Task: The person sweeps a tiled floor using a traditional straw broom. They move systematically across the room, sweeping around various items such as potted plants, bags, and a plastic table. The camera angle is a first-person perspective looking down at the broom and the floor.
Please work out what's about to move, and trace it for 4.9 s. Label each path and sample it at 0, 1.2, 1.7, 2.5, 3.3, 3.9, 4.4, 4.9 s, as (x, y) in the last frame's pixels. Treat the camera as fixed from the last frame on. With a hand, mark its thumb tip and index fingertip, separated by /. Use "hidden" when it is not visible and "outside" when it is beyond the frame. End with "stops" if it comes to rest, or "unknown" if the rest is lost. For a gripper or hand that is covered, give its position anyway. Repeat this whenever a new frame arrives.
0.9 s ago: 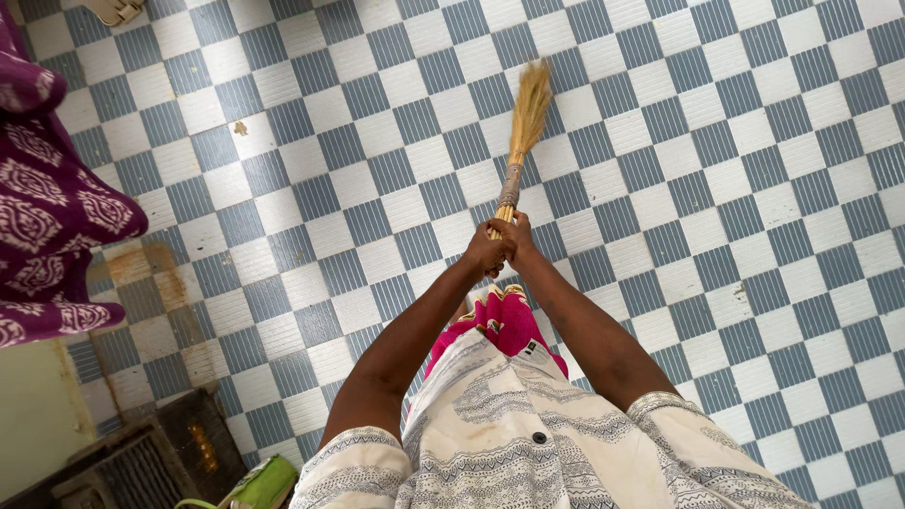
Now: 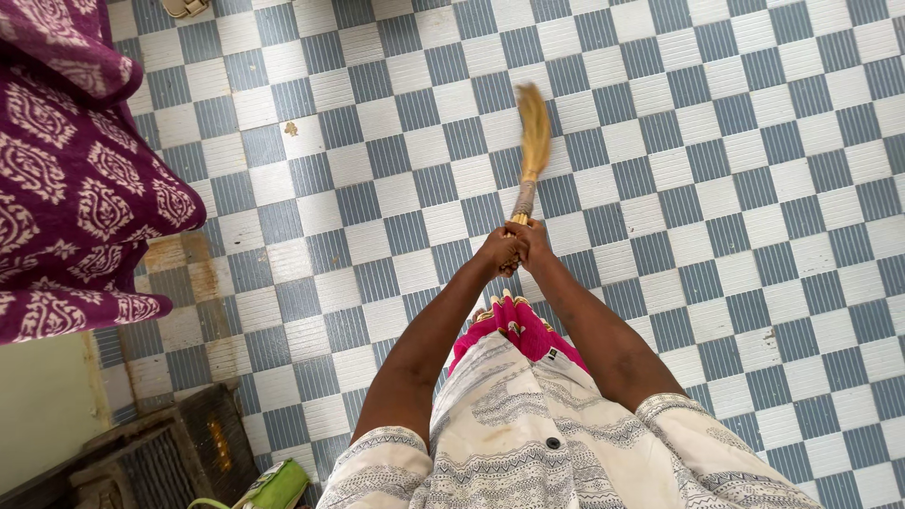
straw broom: (529, 180) (499, 157) (426, 150) (437, 202) (364, 360) (327, 394) (301, 473) (277, 458)
left hand: (525, 255)/(516, 236) (510, 230)/(497, 214) (491, 232)/(457, 218) (491, 273)/(466, 257) (444, 381)/(416, 378) (421, 437)/(389, 427) (386, 468)/(364, 473) (358, 453)/(340, 454)
right hand: (504, 219)/(511, 217) (485, 204)/(494, 199) (453, 217)/(459, 197) (453, 253)/(461, 236) (405, 377)/(403, 361) (382, 416)/(380, 386) (356, 469)/(349, 444) (325, 462)/(325, 452)

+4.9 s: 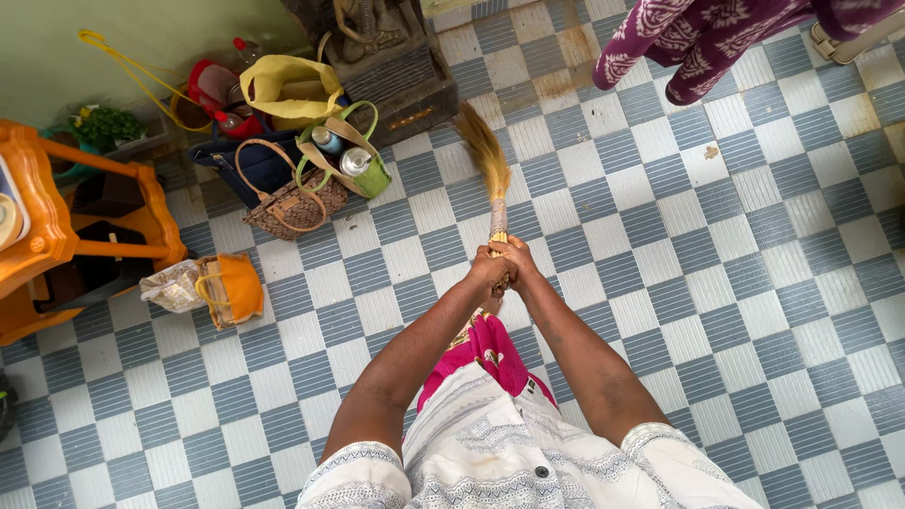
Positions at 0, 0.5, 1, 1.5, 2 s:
straw broom: (498, 194) (513, 141) (491, 136) (514, 110) (474, 89)
left hand: (514, 273)/(496, 251) (513, 241)/(493, 210) (511, 206)/(493, 190) (505, 200)/(491, 174) (497, 161)/(477, 146)
right hand: (491, 238)/(493, 235) (491, 206)/(509, 200) (487, 180)/(489, 183) (493, 169)/(507, 167) (473, 136)/(475, 137)

